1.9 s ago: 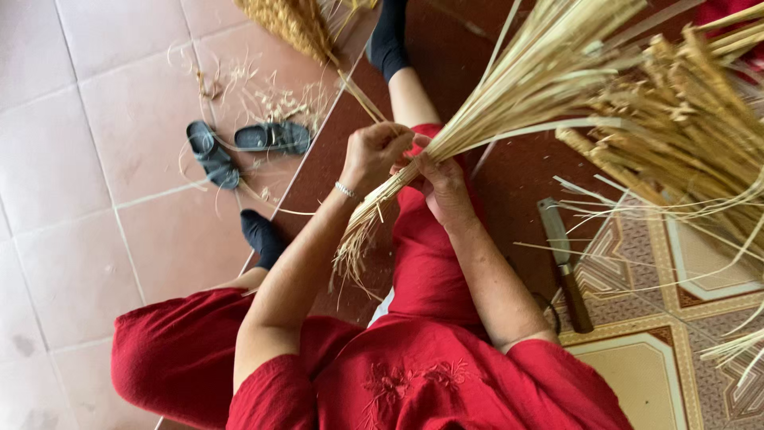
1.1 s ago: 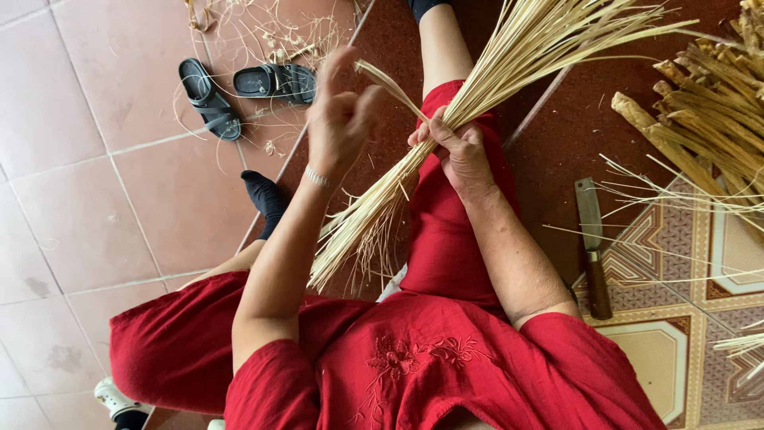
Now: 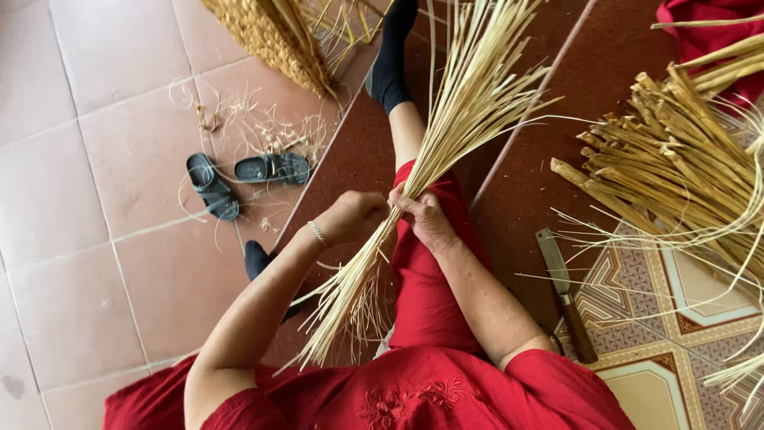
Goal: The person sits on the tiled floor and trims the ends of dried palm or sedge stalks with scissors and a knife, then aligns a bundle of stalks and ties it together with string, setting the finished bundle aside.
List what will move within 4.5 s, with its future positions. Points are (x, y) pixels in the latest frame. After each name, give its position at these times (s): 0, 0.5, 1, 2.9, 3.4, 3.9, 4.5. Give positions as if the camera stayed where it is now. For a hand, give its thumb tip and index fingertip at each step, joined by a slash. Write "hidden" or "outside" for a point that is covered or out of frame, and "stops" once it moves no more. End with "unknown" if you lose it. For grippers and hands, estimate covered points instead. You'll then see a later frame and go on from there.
left hand: (380, 210)/(379, 213) (376, 216)/(376, 217) (368, 221)/(369, 219) unknown
right hand: (394, 194)/(395, 193) (389, 195)/(389, 195) (393, 194)/(390, 193) (398, 205)/(383, 186) (408, 199)/(399, 192) (434, 173)/(422, 161) (413, 179)/(405, 174)

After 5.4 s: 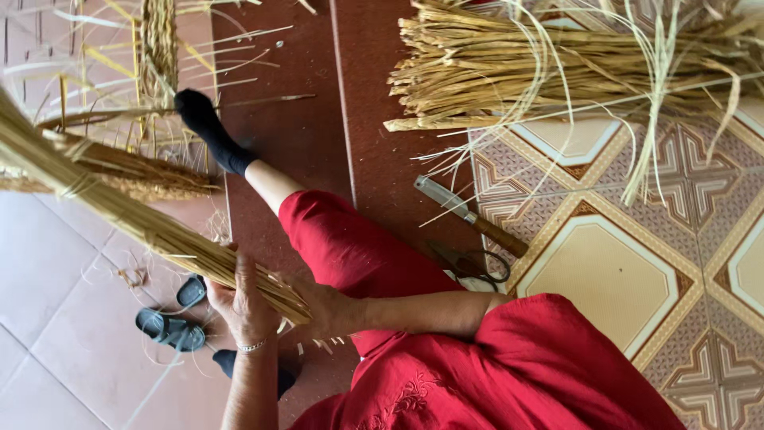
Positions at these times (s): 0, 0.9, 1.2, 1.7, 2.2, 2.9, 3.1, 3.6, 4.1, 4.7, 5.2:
large bundle of pale split strips: (119, 209) outside (761, 197) (709, 203) stops
thin bunch of pale split strips: (585, 105) (585, 105) (585, 105) (586, 116) (596, 152) (535, 115) (546, 111) (499, 58) (301, 92) (340, 101) (373, 104)
left hand: (248, 258)/(236, 248) (223, 295)/(224, 277) (241, 291)/(244, 275) (240, 303)/(241, 288) (276, 287)/(278, 273) (282, 299)/(281, 283) (282, 303)/(281, 287) (298, 272)/(297, 259) (303, 193)/(279, 157) (316, 204)/(301, 173) (330, 262)/(331, 261)
right hand: (288, 342)/(274, 281) (726, 165)/outside (741, 192)/(752, 191) (641, 124)/(643, 123) (556, 164)/(561, 165) (489, 118)/(526, 115) (528, 102)/(522, 105) (528, 6)/(510, 47) (285, 79)/(269, 73) (329, 45)/(324, 50) (378, 63)/(374, 57)

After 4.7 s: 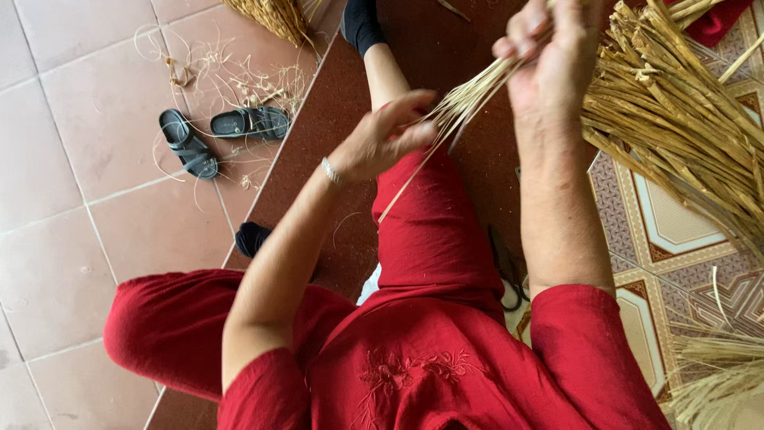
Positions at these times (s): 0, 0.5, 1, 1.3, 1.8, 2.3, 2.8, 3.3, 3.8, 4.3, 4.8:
thin bunch of pale split strips: (525, 50) (548, 75) (555, 64) (493, 51) (475, 54) (476, 56) (463, 64) (422, 63) (428, 57) (411, 57) (336, 51)
left hand: (429, 133)/(431, 93) (387, 192)/(387, 191) (347, 141)/(344, 121) (340, 121)/(361, 99) (327, 114)/(352, 99) (362, 129)/(364, 118) (320, 126)/(334, 107) (309, 125)/(338, 110) (302, 134)/(340, 109) (302, 121)/(327, 101) (342, 63)/(349, 61)
right hand: outside (582, 39)/(576, 29) (580, 27)/(561, 15) (470, 43)/(461, 26) (448, 51)/(442, 32) (441, 58)/(433, 35) (427, 68)/(422, 52) (384, 96)/(372, 93) (397, 85)/(380, 85) (368, 127)/(357, 128) (331, 165)/(329, 170)

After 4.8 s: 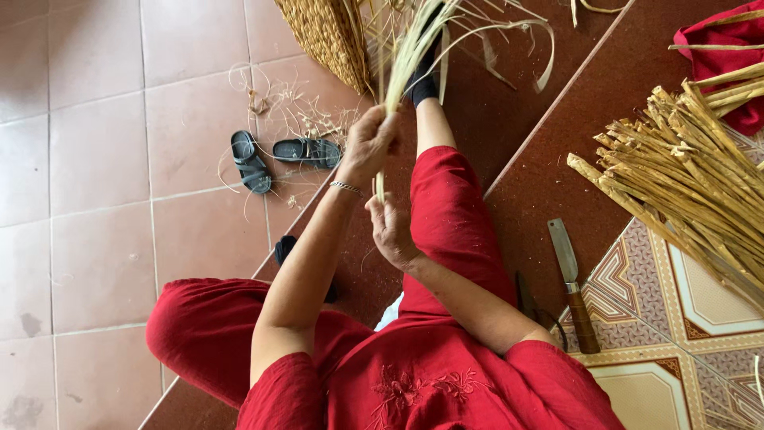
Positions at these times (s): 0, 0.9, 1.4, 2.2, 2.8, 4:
thin bunch of pale split strips: (393, 102) (307, 72) (213, 131) (337, 170) (340, 210) (543, 75)
left hand: (398, 112)/(404, 111) (306, 69)/(319, 71) (225, 109)/(241, 100) (332, 174)/(335, 167) (350, 207)/(352, 207) (529, 51)/(517, 66)
right hand: (372, 198)/(369, 202) (405, 244)/(410, 228) (512, 268)/(513, 258) (494, 309)/(505, 288) (472, 302)/(496, 279) outside

